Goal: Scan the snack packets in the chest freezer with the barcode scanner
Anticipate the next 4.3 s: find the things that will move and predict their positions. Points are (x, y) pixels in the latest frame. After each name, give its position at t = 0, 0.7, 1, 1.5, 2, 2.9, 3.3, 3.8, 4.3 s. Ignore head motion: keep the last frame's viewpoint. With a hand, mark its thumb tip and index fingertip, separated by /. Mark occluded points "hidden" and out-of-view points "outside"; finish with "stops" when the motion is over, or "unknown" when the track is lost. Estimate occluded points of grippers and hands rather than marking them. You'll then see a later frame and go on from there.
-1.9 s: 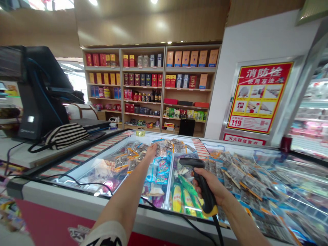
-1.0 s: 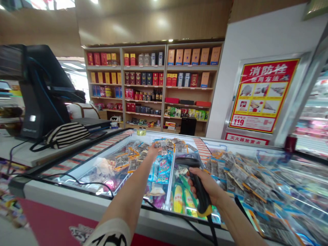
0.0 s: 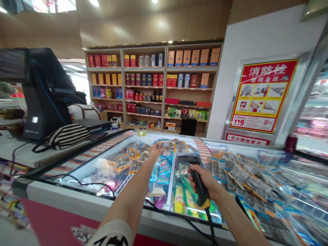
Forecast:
black and yellow barcode scanner: (197, 178) (203, 177) (209, 176) (270, 180) (259, 179) (211, 168) (194, 164) (186, 170) (191, 170)
clear snack packet with colored edges: (163, 146) (167, 146) (171, 147) (216, 152) hidden hidden hidden hidden hidden
clear snack packet with colored edges: hidden hidden hidden hidden hidden (147, 157) (160, 147) (160, 148) (162, 150)
left hand: (166, 147)/(163, 144) (168, 148)/(167, 145) (173, 148)/(171, 145) (217, 154)/(215, 149) (192, 154)/(192, 148) (151, 160)/(152, 155) (159, 154)/(158, 147) (156, 155)/(158, 146) (161, 155)/(161, 148)
right hand: (190, 165)/(189, 172) (195, 165)/(193, 172) (203, 164)/(202, 170) (261, 169)/(263, 174) (248, 167)/(249, 172) unknown

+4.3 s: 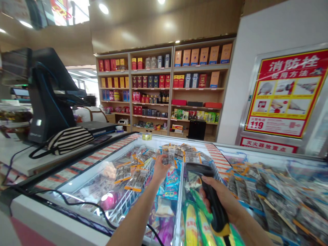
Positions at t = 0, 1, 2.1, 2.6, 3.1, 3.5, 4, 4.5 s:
black and yellow barcode scanner: (210, 193) (211, 193) (275, 190) outside (240, 178) (214, 184) (209, 190) (207, 194)
clear snack packet with colored edges: (169, 158) (173, 157) (200, 157) (252, 173) hidden hidden hidden hidden
clear snack packet with colored edges: hidden hidden hidden hidden hidden (174, 172) (172, 164) (167, 157)
left hand: (168, 165)/(168, 156) (169, 167)/(171, 153) (205, 168)/(204, 152) (250, 182)/(247, 166) (172, 165)/(173, 161) (173, 169)/(169, 163) (171, 163)/(170, 163) (165, 158)/(164, 157)
right hand: (201, 177)/(200, 185) (202, 176)/(200, 184) (263, 174)/(263, 181) (325, 190)/(324, 196) (232, 165)/(232, 171) (207, 170)/(207, 176) (201, 176)/(201, 183) (198, 179)/(198, 186)

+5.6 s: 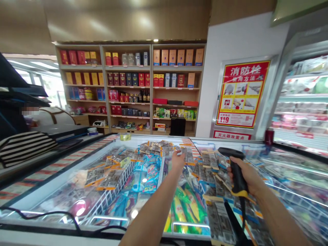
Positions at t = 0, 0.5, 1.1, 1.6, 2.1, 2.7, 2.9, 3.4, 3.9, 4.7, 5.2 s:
black and yellow barcode scanner: (236, 169) (258, 173) (184, 168) (173, 178) (169, 185) (181, 175) (203, 168) (262, 178) (220, 170) (183, 171) (183, 173)
clear snack packet with colored edges: (187, 155) (212, 157) hidden hidden hidden hidden hidden hidden hidden hidden hidden
clear snack packet with colored edges: hidden hidden (109, 167) (132, 169) (141, 159) (146, 154) (162, 150) (210, 153) hidden hidden hidden
clear snack packet with colored edges: hidden hidden hidden hidden hidden hidden hidden hidden hidden (87, 183) (131, 172)
left hand: (184, 154)/(182, 151) (204, 157)/(203, 151) (117, 171)/(119, 166) (132, 164)/(129, 160) (137, 156)/(134, 153) (144, 154)/(142, 151) (160, 151)/(158, 146) (209, 153)/(206, 144) (164, 157)/(161, 148) (96, 180)/(93, 178) (135, 175)/(128, 168)
right hand: (228, 159)/(229, 164) (248, 161)/(249, 165) (179, 158)/(179, 163) (167, 168)/(167, 174) (163, 173)/(162, 179) (175, 164)/(175, 170) (196, 158)/(196, 163) (253, 166)/(253, 170) (214, 159)/(214, 164) (177, 161)/(177, 166) (177, 163)/(177, 168)

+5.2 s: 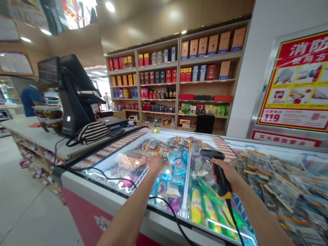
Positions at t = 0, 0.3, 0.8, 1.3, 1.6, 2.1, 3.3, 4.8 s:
black and yellow barcode scanner: (218, 171) (211, 175) (209, 177) (213, 176) (249, 172) outside (217, 171) (247, 171)
clear snack packet with colored edges: (163, 161) (176, 155) (175, 150) (176, 149) (195, 146) (259, 157) hidden hidden
clear snack packet with colored edges: hidden hidden hidden hidden hidden hidden (182, 158) (193, 149)
left hand: (167, 164)/(160, 157) (174, 159)/(175, 148) (173, 157)/(173, 144) (174, 156)/(173, 144) (193, 155)/(192, 141) (258, 167)/(258, 149) (183, 161)/(181, 155) (191, 157)/(191, 145)
right hand: (211, 160)/(212, 165) (205, 163)/(205, 169) (203, 165)/(202, 172) (206, 164)/(205, 170) (240, 159)/(240, 166) outside (210, 160)/(210, 165) (239, 158)/(239, 165)

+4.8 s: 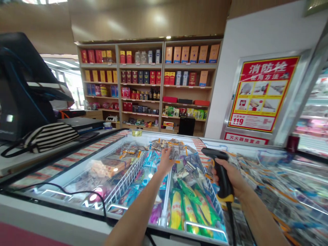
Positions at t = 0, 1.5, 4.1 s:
black and yellow barcode scanner: (220, 171) (225, 161) (236, 167)
left hand: (172, 161)/(172, 148) (182, 159)/(181, 154) (191, 161)/(190, 159)
right hand: (214, 159)/(214, 165) (219, 151)/(219, 156) (228, 156)/(229, 163)

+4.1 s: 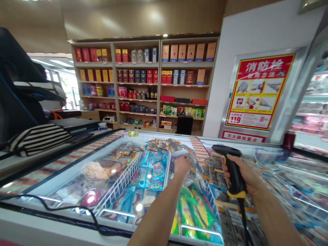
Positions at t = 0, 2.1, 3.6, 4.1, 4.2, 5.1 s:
black and yellow barcode scanner: (233, 167) (188, 175) (272, 177) (229, 173) (216, 172) (187, 183)
clear snack packet with colored edges: hidden (150, 153) (219, 155) hidden hidden hidden
left hand: (188, 162)/(187, 159) (155, 155)/(153, 155) (214, 161)/(215, 160) (178, 160)/(176, 156) (172, 162)/(170, 156) (154, 158)/(153, 150)
right hand: (225, 157)/(226, 163) (182, 163)/(181, 170) (263, 165)/(262, 168) (222, 160)/(220, 165) (210, 159)/(209, 165) (180, 170)/(180, 177)

